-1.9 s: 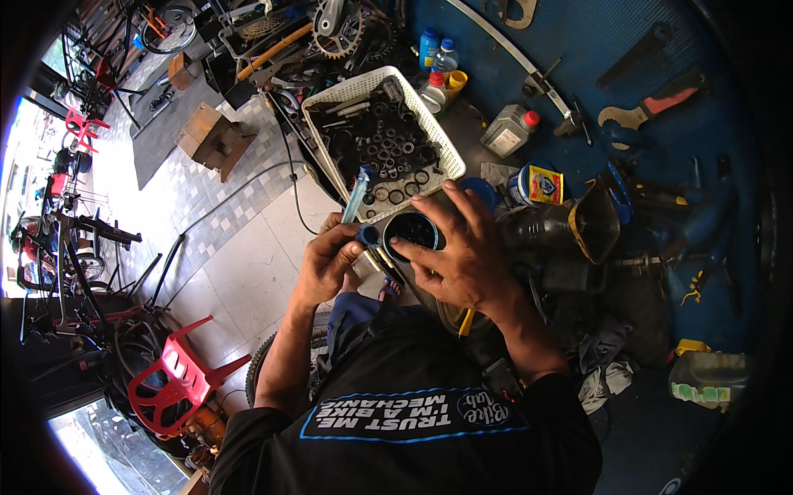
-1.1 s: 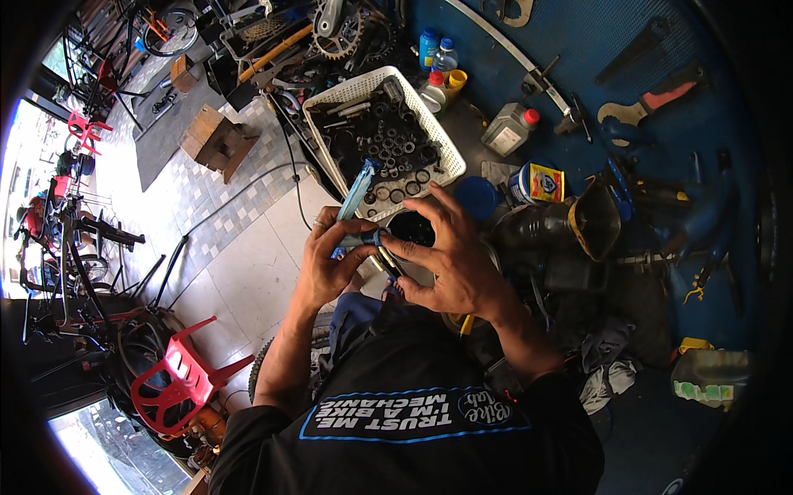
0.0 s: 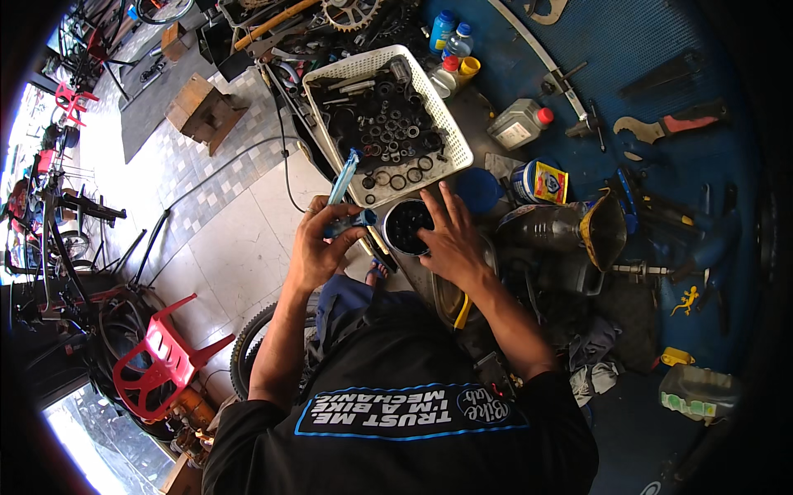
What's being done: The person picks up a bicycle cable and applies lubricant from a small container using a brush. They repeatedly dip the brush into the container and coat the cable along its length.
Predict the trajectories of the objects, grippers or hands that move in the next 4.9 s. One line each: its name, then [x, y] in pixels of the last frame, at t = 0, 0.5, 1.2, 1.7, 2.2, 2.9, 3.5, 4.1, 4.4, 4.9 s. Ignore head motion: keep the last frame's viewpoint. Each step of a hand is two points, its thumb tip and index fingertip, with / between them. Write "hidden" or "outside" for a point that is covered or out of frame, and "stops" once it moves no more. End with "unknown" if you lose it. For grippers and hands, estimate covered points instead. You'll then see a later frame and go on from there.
blue syringe plunger: [343, 179] [346, 180] [351, 177] [358, 184] [360, 186] [366, 197] [371, 190] stops
blue syringe barrel: [354, 222] [356, 223] [363, 227] [371, 225] [373, 228] [374, 234] stops
left hand: [364, 234]/[356, 212] [366, 235]/[358, 212] [376, 241]/[364, 215] [373, 238]/[369, 215] [373, 239]/[371, 217] [371, 243]/[372, 221] [366, 247]/[373, 236] [364, 250]/[373, 242] [366, 253]/[376, 241] [361, 249]/[374, 243]
right hand: [421, 255]/[424, 240] [422, 254]/[423, 241] [406, 271]/[403, 226] [395, 264]/[398, 227] [395, 261]/[400, 228] [408, 265]/[395, 242] [416, 280]/[391, 245] [424, 260]/[385, 251] [423, 272]/[397, 241] [425, 280]/[398, 250]

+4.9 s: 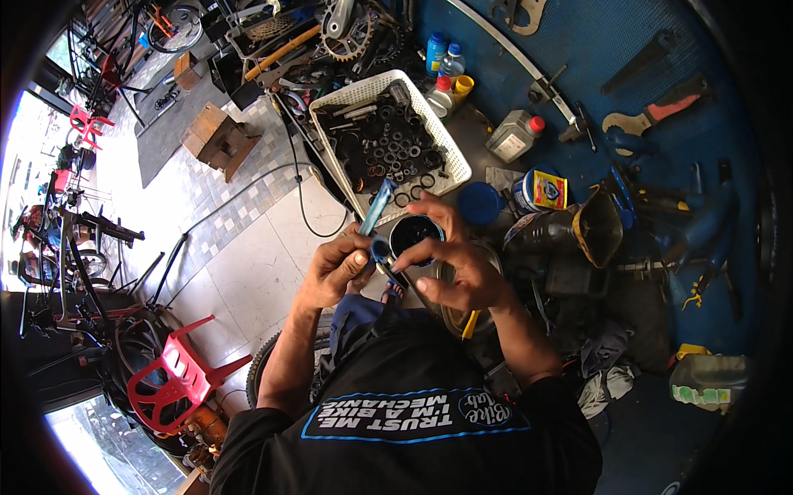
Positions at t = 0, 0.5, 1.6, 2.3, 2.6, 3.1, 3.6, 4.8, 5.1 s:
blue syringe plunger: [375, 208] [363, 197] [345, 195] [349, 198] [351, 200] [359, 201] [355, 197] stops
blue syringe barrel: [378, 250] [366, 240] [349, 230] [354, 234] [356, 238] [366, 244] stops
left hand: [364, 259]/[377, 254] [366, 254]/[372, 245] [354, 244]/[355, 243] [358, 248]/[361, 244] [362, 254]/[362, 244] [377, 261]/[368, 240] [384, 254]/[370, 233] stops
right hand: [424, 286]/[396, 257] [416, 265]/[381, 246] [418, 272]/[423, 256] [420, 270]/[425, 257] [421, 271]/[427, 245] [412, 286]/[399, 234] [398, 281]/[414, 212] [398, 281]/[385, 226] [398, 278]/[387, 224]

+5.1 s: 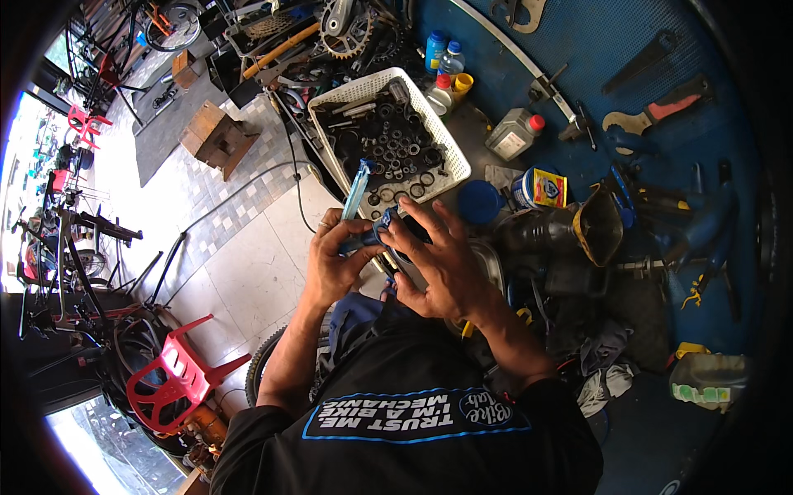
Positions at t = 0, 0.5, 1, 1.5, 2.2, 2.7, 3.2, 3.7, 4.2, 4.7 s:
right hand: [399, 277]/[387, 223] [403, 274]/[394, 209] [424, 259]/[440, 181] [399, 263]/[384, 216] [424, 249]/[434, 186] [420, 255]/[427, 194] [422, 261]/[417, 206] [408, 273]/[394, 217] [405, 265]/[387, 218] [415, 254]/[393, 232]

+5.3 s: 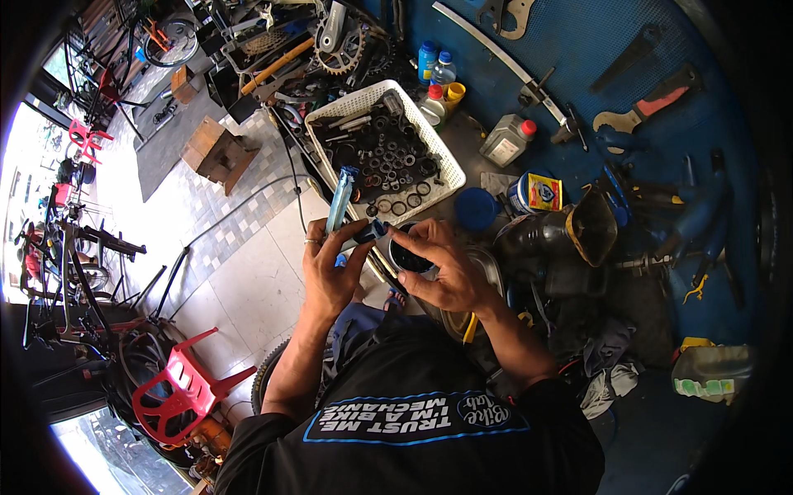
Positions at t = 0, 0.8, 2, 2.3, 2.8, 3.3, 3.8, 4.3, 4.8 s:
blue syringe plunger: [341, 199] [353, 212] [361, 210] [359, 207] [360, 202] [354, 194] [364, 199] [340, 189] [332, 198]
blue syringe barrel: [364, 235] [374, 247] [368, 249] [369, 247] [366, 245] [364, 237] [372, 233] [355, 222] [351, 227]
left hand: [369, 247]/[362, 223] [372, 259]/[371, 236] [358, 256]/[369, 247] [359, 254]/[368, 245] [355, 252]/[369, 244] [355, 246]/[366, 238] [372, 246]/[368, 229] [355, 232]/[355, 219] [348, 235]/[348, 230]
right hand: [405, 280]/[392, 232] [437, 276]/[397, 233] [407, 262]/[379, 252] [425, 263]/[402, 234] [415, 263]/[396, 238] [417, 263]/[395, 235] [407, 249]/[397, 234] [443, 232]/[429, 204] [413, 282]/[419, 242]

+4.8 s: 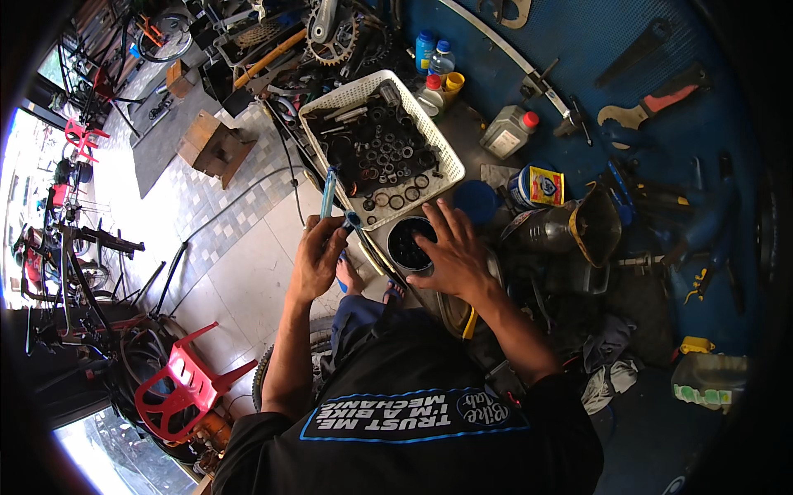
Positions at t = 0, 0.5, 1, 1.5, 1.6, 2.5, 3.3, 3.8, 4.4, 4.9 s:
blue syringe plunger: [328, 193] [330, 196] [333, 189] [337, 187] [336, 187] [333, 189] [329, 182] [341, 183] [347, 182] [323, 185]
blue syringe barrel: [348, 223] [352, 237] [360, 235] [366, 233] [365, 232] [360, 233] [361, 229] [367, 231] [368, 229] [351, 222]
left hand: [345, 231]/[345, 225] [355, 247]/[353, 229] [365, 247]/[356, 226] [372, 245]/[363, 224] [372, 246]/[362, 224] [367, 245]/[358, 224] [367, 240]/[356, 220] [372, 243]/[364, 221] [373, 240]/[366, 220] [354, 236]/[346, 218]
right hand: [412, 277]/[418, 237] [415, 272]/[423, 241] [405, 288]/[407, 229] [393, 282]/[395, 229] [387, 286]/[389, 229] [386, 287]/[385, 236] [403, 287]/[398, 235] [405, 283]/[395, 230] [404, 269]/[394, 232] [420, 275]/[422, 240]

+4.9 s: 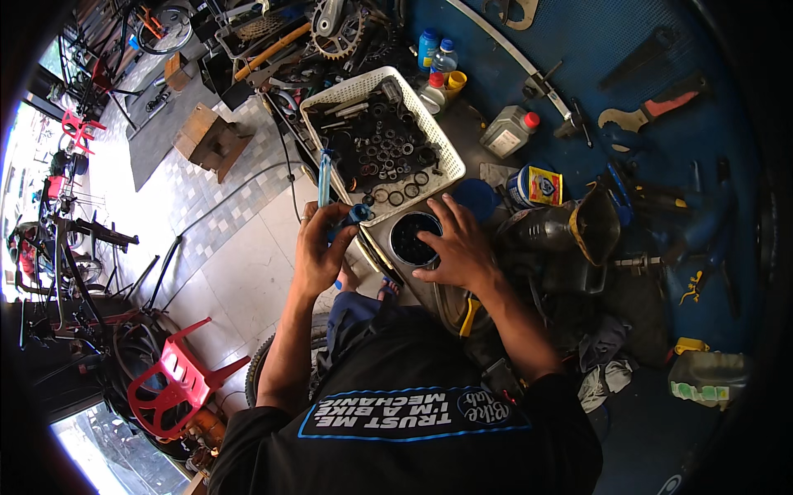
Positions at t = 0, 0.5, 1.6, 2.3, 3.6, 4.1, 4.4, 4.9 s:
blue syringe plunger: [325, 178] [329, 183] [358, 195] [354, 194] [360, 192] [358, 189] [358, 189] [353, 186]
blue syringe barrel: [352, 217] [355, 221] [376, 238] [372, 237] [373, 236] [373, 239] [375, 234] [372, 232]
left hand: [355, 231]/[346, 212] [358, 235]/[351, 217] [383, 250]/[378, 229] [380, 248]/[374, 227] [369, 246]/[370, 234] [381, 254]/[370, 233] [374, 250]/[373, 233] [370, 247]/[371, 231]
right hand: [419, 272]/[421, 237] [419, 268]/[424, 241] [422, 287]/[412, 233] [394, 286]/[400, 231] [396, 292]/[388, 237] [404, 300]/[399, 252] [408, 314]/[393, 238] [387, 301]/[380, 241]

